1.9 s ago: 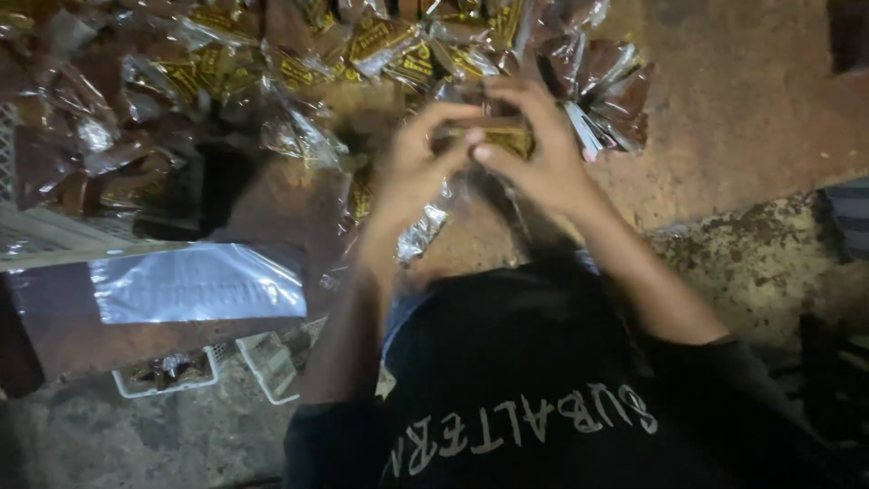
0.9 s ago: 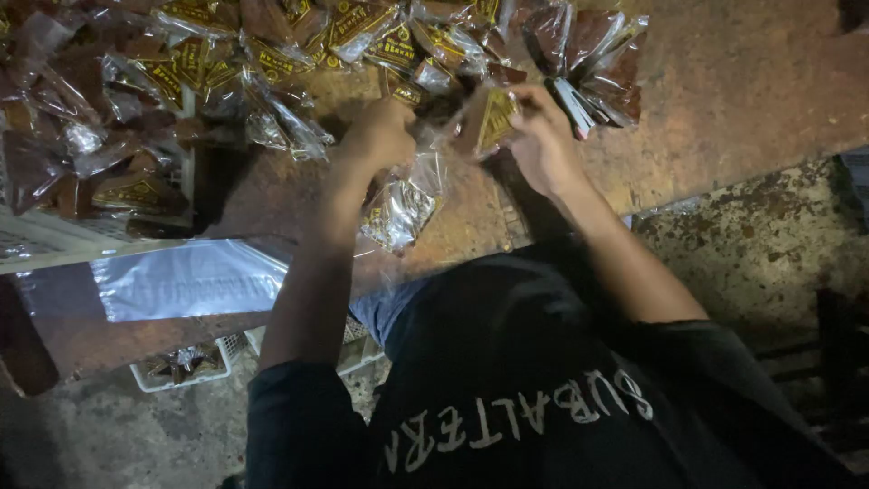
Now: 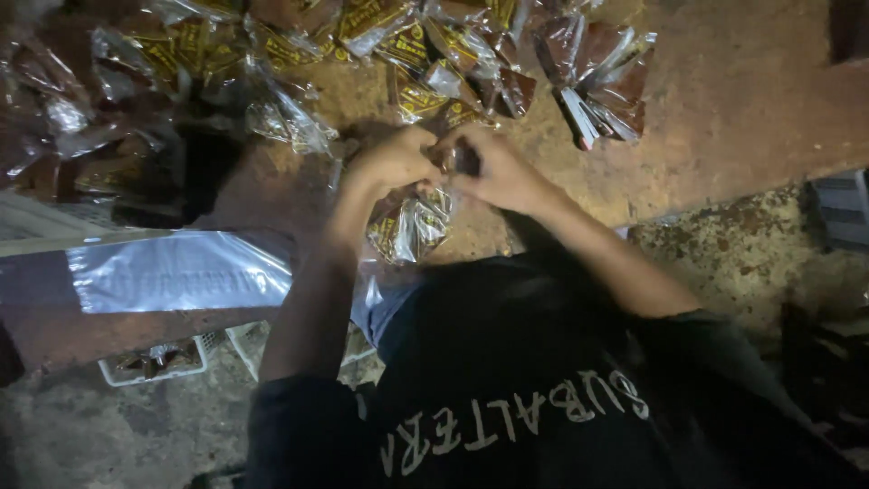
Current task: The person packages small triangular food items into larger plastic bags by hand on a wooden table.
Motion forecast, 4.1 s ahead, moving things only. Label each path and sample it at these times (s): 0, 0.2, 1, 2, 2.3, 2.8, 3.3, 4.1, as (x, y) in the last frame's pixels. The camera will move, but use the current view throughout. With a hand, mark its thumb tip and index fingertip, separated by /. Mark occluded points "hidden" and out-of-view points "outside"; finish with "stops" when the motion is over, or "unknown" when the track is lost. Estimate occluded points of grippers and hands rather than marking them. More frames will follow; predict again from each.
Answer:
clear plastic bag filled with triangular packets: (410, 220) (403, 225) (380, 238) (380, 238) (383, 243) (389, 240) (378, 249) (409, 210)
wrapped brown triangular snack: hidden hidden (349, 10) (480, 104) (465, 172) (445, 164) hidden hidden
triangular snack with yellow label: hidden hidden (444, 39) (505, 158) (473, 194) (468, 176) hidden hidden
left hand: (437, 186)/(437, 153) (432, 167)/(440, 153) (364, 72)/(357, 26) (461, 144)/(462, 100) (412, 156)/(401, 152) (401, 164)/(396, 146) (408, 170)/(406, 154) (432, 222)/(417, 166)
right hand: (447, 176)/(445, 153) (439, 181)/(431, 177) (443, 67)/(451, 16) (496, 159)/(508, 123) (472, 218)/(467, 179) (459, 172)/(445, 153) (414, 160)/(406, 131) (435, 152)/(432, 163)

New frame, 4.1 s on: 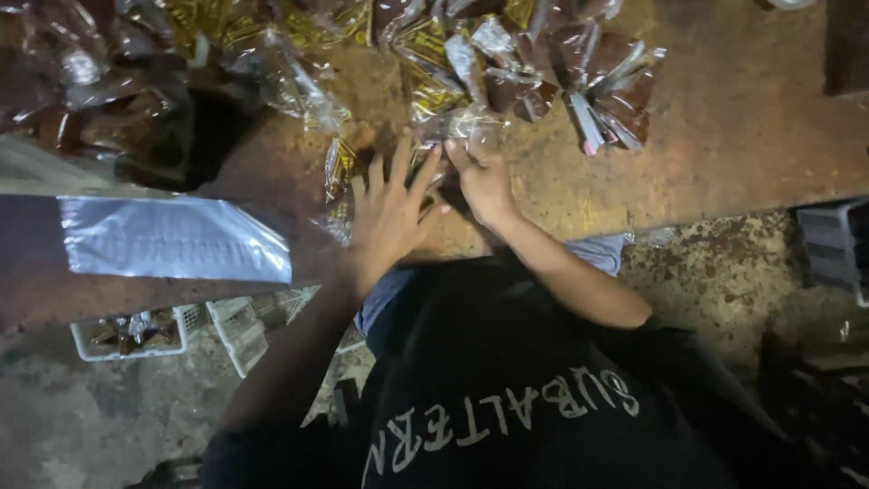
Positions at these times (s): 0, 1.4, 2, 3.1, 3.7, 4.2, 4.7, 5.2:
clear plastic bag filled with triangular packets: (428, 183) (376, 194) stops
brown triangular snack in loose clear wrapper: hidden (392, 87) (483, 123) (518, 146) (495, 133) (507, 128) (487, 132) (509, 186)
triangular snack with yellow label: hidden (526, 98) (574, 115) (547, 177) stops
left hand: (443, 208)/(435, 151) (380, 51)/(384, 57) (489, 141)/(475, 118) (504, 181)/(499, 138) (470, 132)/(470, 135) (470, 121)/(458, 127) (457, 111)/(445, 125) (512, 184)/(517, 151)
right hand: (452, 143)/(447, 155) (525, 111)/(542, 80) (525, 123)/(546, 90) (542, 132)/(545, 108) (526, 144)/(524, 139) (548, 126)/(562, 95) (519, 135)/(527, 152) (523, 186)/(534, 164)

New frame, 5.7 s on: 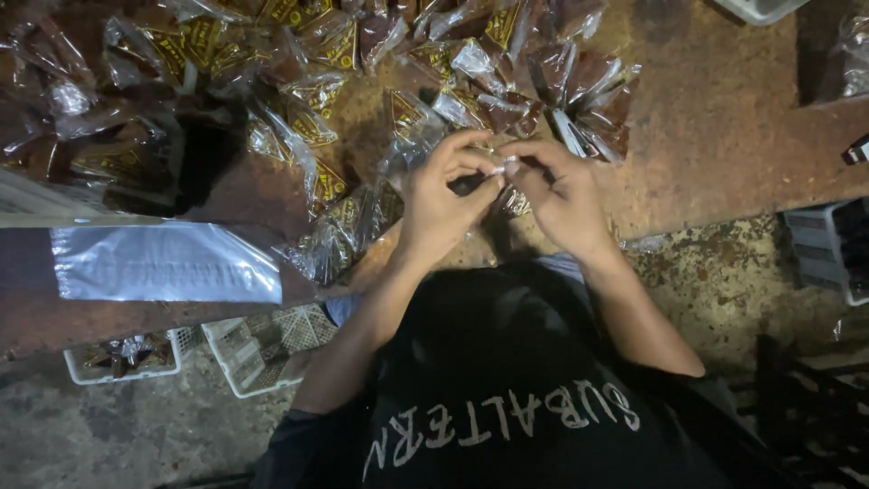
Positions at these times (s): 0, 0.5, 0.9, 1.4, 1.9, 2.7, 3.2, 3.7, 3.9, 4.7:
small stapler with pink tip: (566, 133) (566, 133) (566, 133) (563, 133) (538, 149) (544, 163) (560, 158) (583, 73) stops
brown triangular snack in loose clear wrapper: (500, 177) (491, 188) (482, 217) (473, 213) (481, 209) (499, 205) (506, 199) (457, 215) (454, 202) (494, 176)
triangular snack with yellow label: (513, 202) (513, 202) (513, 202) (513, 202) (513, 202) (513, 202) (513, 202) (513, 202) (513, 184) (511, 204)
left hand: (506, 186)/(491, 136) (495, 183)/(488, 169) (492, 183)/(485, 173) (486, 188)/(479, 178) (485, 185)/(482, 176) (494, 180)/(495, 174) (511, 194)/(502, 172) (453, 186)/(469, 187) (435, 173)/(464, 174) (499, 162)/(499, 145)
right hand: (505, 163)/(498, 151) (500, 171)/(503, 161) (492, 184)/(491, 174) (550, 162)/(582, 144) (525, 159)/(540, 115) (554, 131)/(527, 152) (540, 120)/(534, 155) (581, 120)/(597, 108) (499, 201)/(537, 197) (504, 201)/(517, 169)

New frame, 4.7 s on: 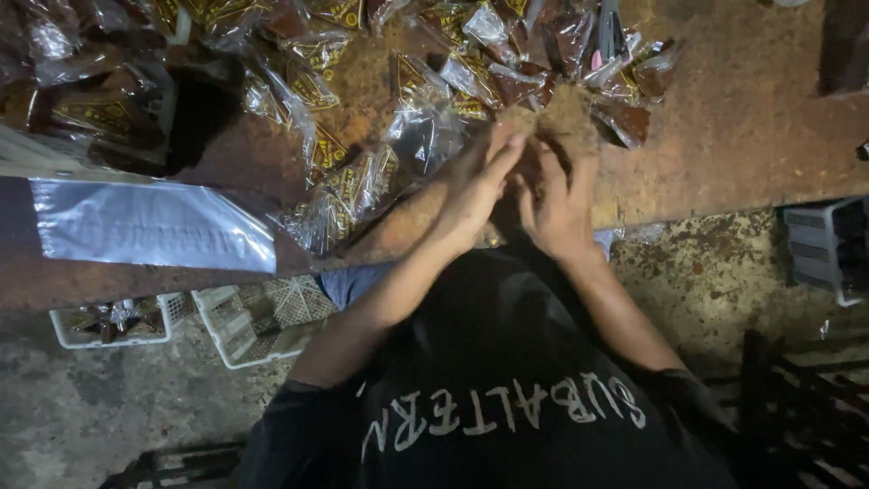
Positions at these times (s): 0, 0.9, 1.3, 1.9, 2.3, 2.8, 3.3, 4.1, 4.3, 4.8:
clear plastic bag filled with triangular packets: (356, 190) (381, 185) (398, 185) (412, 188) (441, 209) (460, 214) (469, 153) (423, 158) (399, 141) (430, 159)
brown triangular snack in loose clear wrapper: (505, 147) (450, 116) (461, 132) hidden hidden hidden hidden hidden hidden hidden
triangular snack with yellow label: (532, 163) (465, 127) (471, 135) hidden hidden hidden hidden hidden hidden hidden
left hand: (512, 131)/(512, 115) (422, 150)/(421, 132) (438, 162)/(442, 152) (474, 113)/(517, 103) (436, 204)/(441, 176) (436, 174)/(416, 168) (452, 109)/(442, 134) (410, 130)/(368, 88) (387, 56)/(339, 33) (429, 111)/(392, 120)
right hand: (514, 175)/(530, 141) (449, 129)/(448, 107) (457, 147)/(449, 135) (436, 192)/(434, 148) (486, 171)/(486, 186) (546, 161)/(564, 161) (493, 142)/(497, 134) (451, 156)/(468, 163) (458, 144)/(471, 165) (468, 154)/(503, 169)

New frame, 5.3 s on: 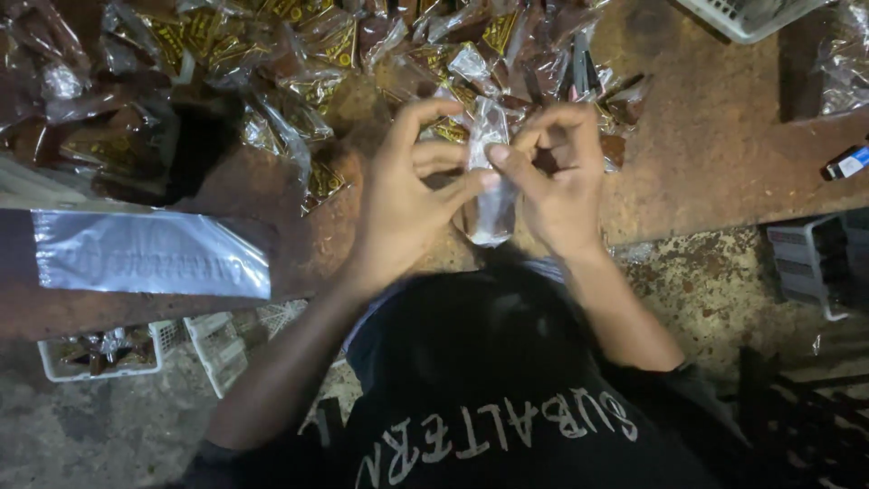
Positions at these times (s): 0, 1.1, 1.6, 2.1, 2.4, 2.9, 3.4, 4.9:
small stapler with pink tip: (582, 65) (582, 65) (582, 65) (597, 23) (562, 158) (604, 155) (576, 167) (478, 170)
clear plastic bag filled with triangular packets: (489, 183) (474, 217) (481, 204) (492, 198) (514, 204) (528, 211) (498, 203) hidden
left hand: (495, 174)/(459, 107) (473, 177)/(466, 154) (476, 187)/(471, 174) (487, 173)/(484, 162) (514, 177)/(508, 172) (531, 185)/(527, 185) (528, 238)/(502, 150) (299, 189)/(288, 187)
right hand: (495, 149)/(520, 133) (477, 196)/(475, 177) (585, 68)/(593, 67) (583, 50)/(587, 48) (583, 119)/(570, 136) (574, 105)/(576, 138) (624, 102)/(599, 134) (744, 89)/(757, 91)

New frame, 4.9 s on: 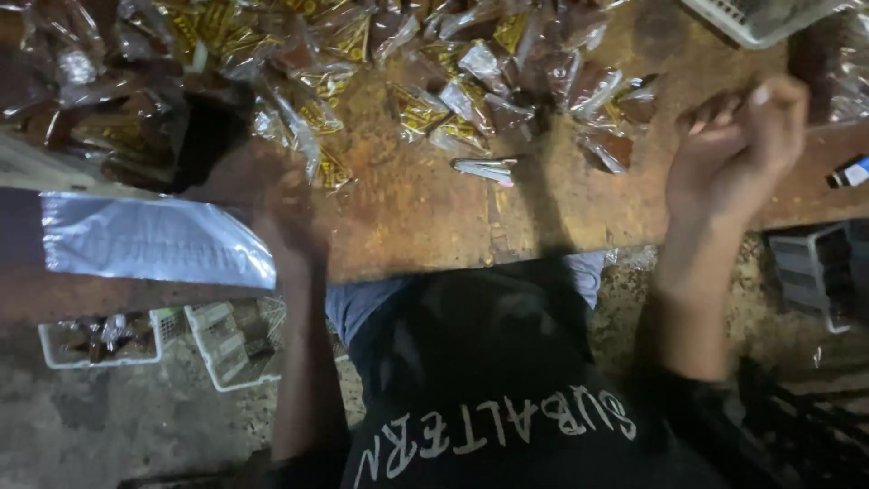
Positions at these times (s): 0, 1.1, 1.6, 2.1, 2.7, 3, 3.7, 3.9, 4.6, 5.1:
small stapler with pink tip: (485, 170) (591, 155) hidden hidden hidden (572, 158) stops
empty clear plastic bag: (157, 240) (125, 228) (143, 184) (112, 176) (135, 213) (152, 223) (182, 242) (224, 265) (232, 248) (242, 246)
left hand: (308, 183)/(297, 181) (249, 238)/(250, 233) (274, 228)/(262, 219) (255, 229)/(257, 232) (274, 237)/(277, 234) (293, 233)/(279, 243) (348, 231)/(328, 236) (349, 224)/(342, 244) (361, 232)/(350, 237) (372, 230)/(349, 228)
right hand: (749, 93)/(762, 95) (603, 162)/(611, 164) unknown

